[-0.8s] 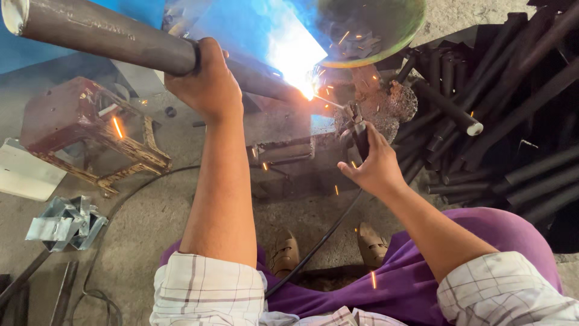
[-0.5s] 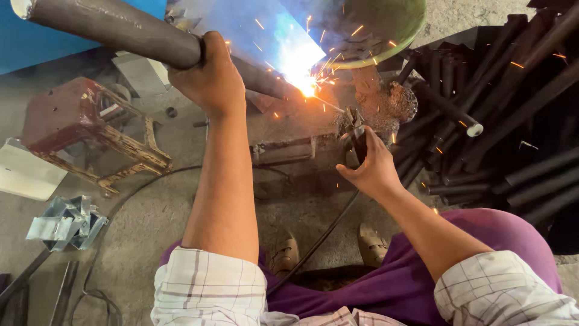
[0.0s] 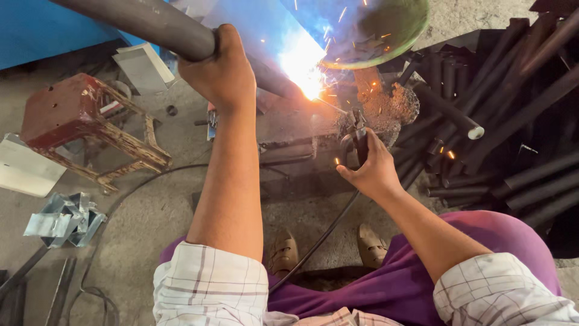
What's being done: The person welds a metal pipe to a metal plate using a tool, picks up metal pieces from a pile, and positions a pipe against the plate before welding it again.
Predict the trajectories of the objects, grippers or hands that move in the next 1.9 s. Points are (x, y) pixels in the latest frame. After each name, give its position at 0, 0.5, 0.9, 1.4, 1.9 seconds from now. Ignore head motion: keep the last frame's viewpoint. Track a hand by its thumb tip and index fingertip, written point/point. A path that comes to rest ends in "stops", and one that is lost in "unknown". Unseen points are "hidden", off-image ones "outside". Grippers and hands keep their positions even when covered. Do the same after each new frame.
long dark metal pipe: (185, 38) (197, 33) (201, 31) (203, 32) (206, 31)
left hand: (224, 29)/(221, 43) (230, 24)/(219, 30) (233, 22)/(230, 36) (234, 21)/(228, 33) (237, 23)/(235, 44)
right hand: (339, 168)/(371, 127) (340, 170)/(372, 131) (339, 171)/(372, 131) (340, 173)/(372, 134) (339, 171)/(364, 136)

